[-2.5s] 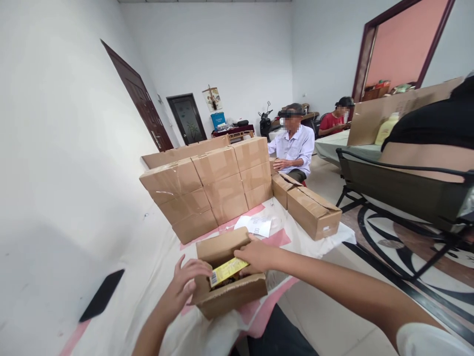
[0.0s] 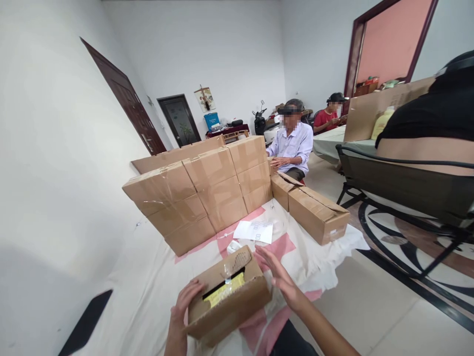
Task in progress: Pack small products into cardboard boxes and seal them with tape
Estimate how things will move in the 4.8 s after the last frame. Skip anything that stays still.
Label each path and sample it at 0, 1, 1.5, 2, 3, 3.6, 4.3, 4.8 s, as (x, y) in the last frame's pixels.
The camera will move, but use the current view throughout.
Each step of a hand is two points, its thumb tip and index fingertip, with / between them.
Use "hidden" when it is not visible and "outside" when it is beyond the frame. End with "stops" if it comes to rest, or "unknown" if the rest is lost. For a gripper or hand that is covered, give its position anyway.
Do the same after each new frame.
cardboard box with torn top patch: (228, 298) (209, 291) (205, 290) (204, 291) (205, 287) (210, 284) (203, 285) (205, 281)
left hand: (176, 306)/(201, 288) (197, 325)/(197, 294) (196, 326)/(193, 296) (194, 324)/(188, 297) (199, 325)/(194, 295) (207, 317)/(204, 288) (187, 330)/(179, 299) (191, 324)/(181, 295)
right hand: (266, 271)/(257, 247) (254, 250)/(250, 247) (241, 246)/(243, 248) (238, 251)/(240, 249) (242, 253)/(248, 255) (241, 254)/(253, 253) (246, 256)/(256, 260) (249, 259)/(256, 263)

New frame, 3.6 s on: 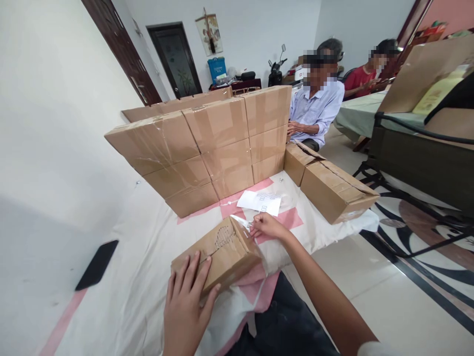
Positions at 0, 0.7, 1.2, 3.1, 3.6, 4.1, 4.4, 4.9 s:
cardboard box with torn top patch: (217, 259) (208, 257) (211, 254) (208, 274) (213, 275) (213, 275) (213, 275) (216, 265)
strip of clear tape: hidden hidden hidden (258, 226) (240, 293) (238, 321) (196, 315) (192, 261)
left hand: (211, 282)/(209, 257) (191, 290)/(182, 264) (195, 285)/(184, 261) (188, 286)/(190, 261) (240, 307)/(242, 283) (233, 325)/(235, 325) (189, 323)/(194, 318) (181, 279)/(182, 276)
right hand: (247, 225)/(259, 226) (252, 228)/(262, 232) (254, 230)/(261, 235) (259, 229)/(270, 236) (250, 342)/(273, 326) (242, 323)/(261, 327) (253, 247)/(250, 228) (239, 242)/(233, 228)

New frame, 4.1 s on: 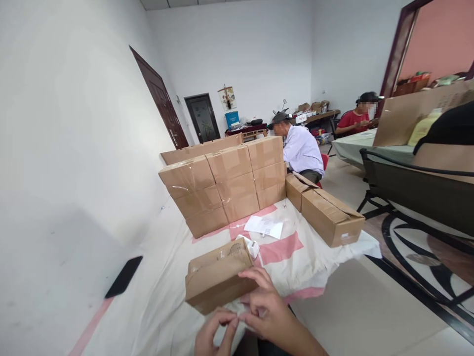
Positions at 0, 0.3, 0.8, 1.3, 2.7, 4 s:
cardboard box with torn top patch: (220, 276) (220, 276) (223, 269) (221, 271) (209, 263) (206, 250)
white label sheet: (264, 227) (264, 227) (264, 227) (264, 227) (262, 225) (253, 215)
strip of clear tape: (238, 315) (206, 301) (205, 263) (206, 260) hidden hidden
left hand: (234, 318)/(236, 324) (201, 303)/(204, 304) (197, 275)/(197, 274) (199, 273)/(199, 267) (191, 280)/(196, 244) (265, 225)/(259, 216)
right hand: (240, 314)/(255, 320) (253, 257)/(251, 241) (242, 253)/(237, 241) (242, 254)/(238, 242) (275, 220)/(278, 214) (263, 215)/(260, 218)

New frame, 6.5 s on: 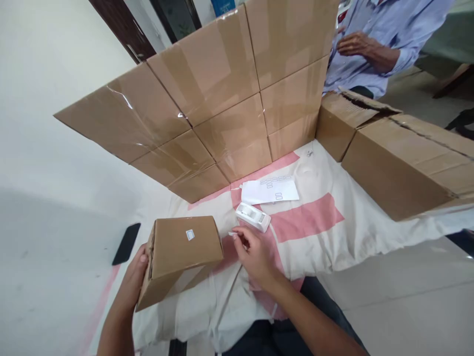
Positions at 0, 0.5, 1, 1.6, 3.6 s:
cardboard box with torn top patch: (181, 257) (192, 255) (193, 257) (200, 262) outside
small white sticker: (232, 233) (220, 235) (226, 235) (237, 242) hidden
left hand: (147, 252)/(159, 240) (169, 246)/(174, 236) (171, 246)/(176, 234) (182, 242)/(185, 233) (201, 251)/(203, 252)
right hand: (235, 237)/(230, 233) (227, 234)/(219, 232) (233, 238)/(224, 234) (242, 267)/(235, 246) (448, 239)/outside

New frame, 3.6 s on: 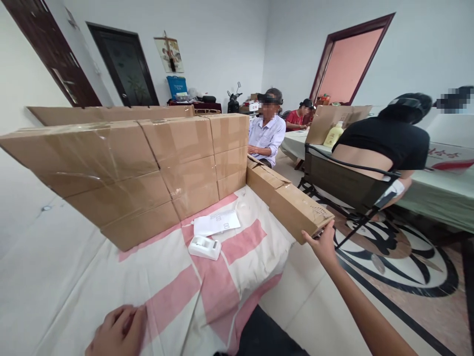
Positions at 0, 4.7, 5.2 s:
left hand: (138, 308)/(137, 313) (84, 261)/(91, 275) (113, 235)/(110, 246)

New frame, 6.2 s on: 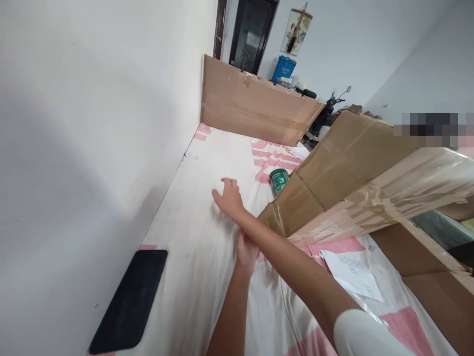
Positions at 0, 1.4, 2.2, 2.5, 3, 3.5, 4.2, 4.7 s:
green canister: (279, 181) (279, 181) (279, 181) (279, 181) (279, 181) (208, 175) hidden hidden
open empty cardboard box: hidden (282, 178) (231, 176) (228, 177) (232, 170) (234, 171) (308, 293) outside
left hand: (242, 223)/(261, 226) (238, 225)/(246, 228) (241, 223)/(246, 227) (231, 223)/(234, 232) (182, 209)/(176, 214) (205, 178)/(184, 182) outside unknown
right hand: (215, 190)/(222, 182) (258, 166)/(264, 163) (208, 165)/(213, 154) (210, 163)/(220, 156) (215, 194)/(219, 186) (221, 191)/(221, 194) (333, 341)/(328, 339) outside

